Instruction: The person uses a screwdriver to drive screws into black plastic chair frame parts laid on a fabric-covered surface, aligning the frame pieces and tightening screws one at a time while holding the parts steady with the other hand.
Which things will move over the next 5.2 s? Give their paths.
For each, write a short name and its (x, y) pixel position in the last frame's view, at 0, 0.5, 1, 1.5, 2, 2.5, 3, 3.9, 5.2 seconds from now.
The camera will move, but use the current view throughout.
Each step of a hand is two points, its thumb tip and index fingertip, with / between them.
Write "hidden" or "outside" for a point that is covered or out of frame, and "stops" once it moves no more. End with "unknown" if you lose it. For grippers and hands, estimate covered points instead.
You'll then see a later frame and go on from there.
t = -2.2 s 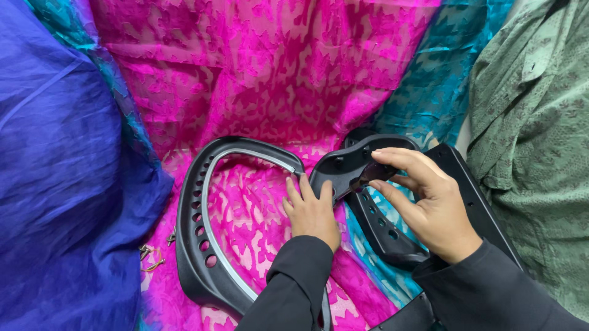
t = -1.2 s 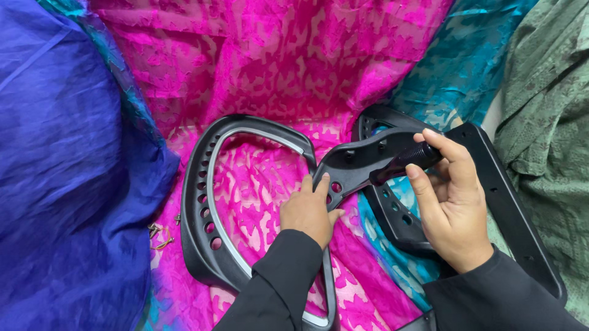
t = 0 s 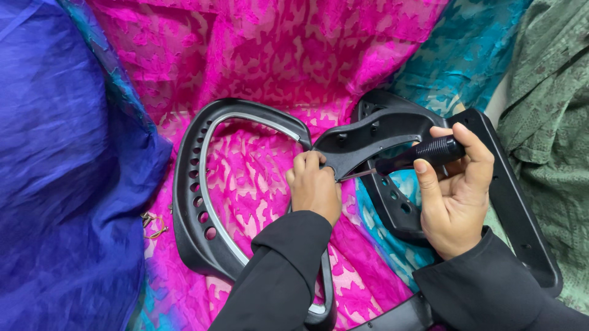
black-handled screwdriver: (410, 158) (406, 159) (404, 158) (402, 161) (405, 161) (404, 163) (404, 163) (404, 164) (395, 153)
left hand: (336, 186)/(332, 177) (336, 186)/(332, 177) (335, 185)/(333, 177) (336, 185)/(332, 176) (336, 187)/(333, 175) (336, 190)/(333, 175) (336, 189)/(333, 175) (335, 189)/(333, 176) (332, 188)/(327, 163)
right hand: (418, 167)/(456, 135) (413, 169)/(448, 133) (410, 167)/(444, 132) (409, 168)/(440, 133) (418, 165)/(451, 133) (415, 169)/(449, 136) (416, 168)/(447, 138) (417, 166)/(449, 136) (401, 163)/(429, 111)

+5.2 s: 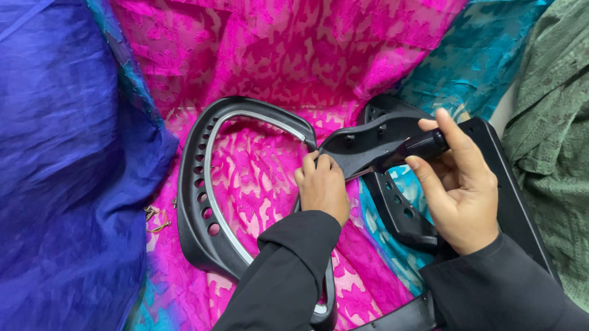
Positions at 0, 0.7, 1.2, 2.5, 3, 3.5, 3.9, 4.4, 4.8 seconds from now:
black-handled screwdriver: (405, 154) (389, 153) (400, 146) (344, 164) (359, 201) (379, 195) (383, 197) (415, 216) (430, 228)
black plastic armrest frame: (405, 215) (405, 215) (405, 215) (405, 215) (395, 219) (397, 222) (390, 226) (366, 199) (361, 202)
left hand: (337, 188)/(334, 163) (344, 185)/(348, 179) (341, 176)/(358, 161) (356, 170)/(346, 176) (381, 171)/(365, 186) (391, 183)/(380, 194) (409, 200)/(406, 211) (428, 247)/(445, 237) (431, 262)/(449, 253)
right hand: (410, 164)/(441, 113) (404, 162)/(409, 118) (417, 155)/(420, 118) (492, 193)/(521, 203) (494, 208)/(518, 198) (508, 201)/(509, 209) (512, 172)/(484, 179) (479, 175)/(440, 191) (498, 170)/(448, 193)

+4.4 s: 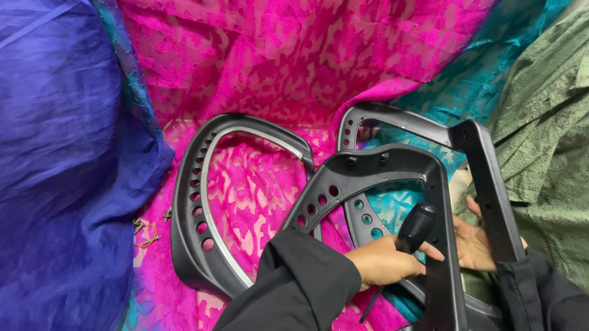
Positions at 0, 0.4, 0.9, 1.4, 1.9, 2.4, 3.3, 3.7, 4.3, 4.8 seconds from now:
black-handled screwdriver: (409, 239) (423, 253) (422, 253) (421, 254) (428, 262) (423, 264) (415, 288) (412, 299) (410, 299) (402, 294)
black plastic armrest frame: (371, 230) (369, 235) (364, 236) (363, 236) (369, 237) (355, 226) stops
teal patterned cloth: (479, 74) (479, 74) (479, 74) (479, 74) (471, 88) (462, 103) (461, 104) (457, 105) (454, 104) (451, 106)
left hand: (421, 271)/(438, 262) (425, 288)/(442, 279) (425, 289)/(441, 279) (419, 289)/(438, 280) (419, 292)/(437, 278) (421, 295)/(438, 276) (390, 299)/(406, 283) (393, 290)/(397, 287) (388, 287)/(392, 281) (383, 283)/(389, 279)
right hand: (470, 200)/(432, 215) (488, 197)/(439, 217) (465, 195)/(416, 217) (464, 209)/(436, 214) (483, 203)/(485, 203) (491, 188)/(499, 185) (469, 231)/(462, 218) (474, 226)/(469, 210) (473, 239)/(473, 215) (478, 195)/(481, 193)

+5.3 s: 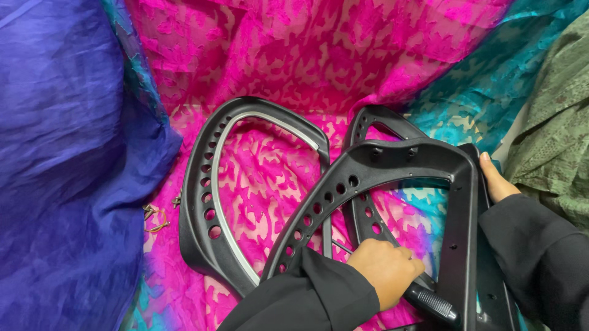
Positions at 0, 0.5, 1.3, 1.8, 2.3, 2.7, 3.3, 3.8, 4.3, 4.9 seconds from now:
black-handled screwdriver: (416, 293) (415, 292) (420, 235) (399, 225) (459, 199) (479, 190) (452, 193) (441, 195) (440, 189) (437, 183)
black plastic armrest frame: (373, 227) (372, 228) (385, 247) stops
left hand: (401, 281)/(410, 273) (397, 283)/(410, 274) (401, 247)/(404, 235) (391, 244)/(388, 235) (368, 201)/(371, 199) (365, 227)/(364, 190) (348, 217)/(348, 187) (351, 215)/(344, 178) (354, 215)/(349, 180) (359, 215)/(351, 177)
right hand: (483, 156)/(464, 168) (483, 149)/(476, 160) (519, 223)/(440, 203) (411, 220)/(401, 210) (522, 178)/(509, 172) (531, 181)/(554, 175) (488, 186)/(514, 179) (466, 190)/(494, 182) (469, 181)/(494, 173) (460, 176)/(484, 165)

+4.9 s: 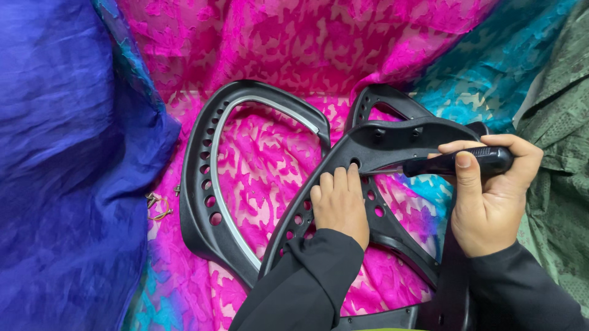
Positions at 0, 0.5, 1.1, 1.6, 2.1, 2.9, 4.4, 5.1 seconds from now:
black-handled screwdriver: (440, 165) (434, 158) (421, 152) (419, 160) stops
black plastic armrest frame: (394, 142) (391, 141) (380, 148) (380, 150) (383, 148) stops
left hand: (359, 200)/(350, 162) (350, 202)/(351, 164) (350, 200)/(352, 175) (353, 194)/(351, 179) (355, 186)/(354, 179) (359, 183)/(359, 175) (353, 183)/(352, 180) (354, 182)/(352, 179)
right hand: (463, 156)/(489, 144) (457, 153)/(474, 135) (439, 163)/(459, 97) (446, 167)/(454, 109) (442, 163)/(467, 123) (445, 174)/(469, 136) (441, 172)/(466, 138) (434, 169)/(471, 125)

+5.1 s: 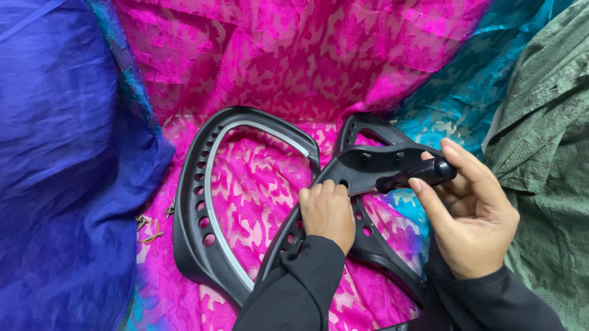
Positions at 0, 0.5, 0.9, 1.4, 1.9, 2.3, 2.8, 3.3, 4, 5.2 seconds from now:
black-handled screwdriver: (405, 179) (397, 176) (395, 172) (388, 176) (393, 171) (396, 169) (396, 171) (396, 177) (404, 170) (397, 172)
right hand: (418, 185)/(447, 146) (405, 189)/(431, 148) (406, 185)/(427, 143) (397, 196)/(409, 158) (413, 184)/(420, 146) (422, 173)/(428, 143) (417, 181)/(418, 150) (406, 186)/(419, 151) (421, 178)/(435, 143) (414, 182)/(430, 138)

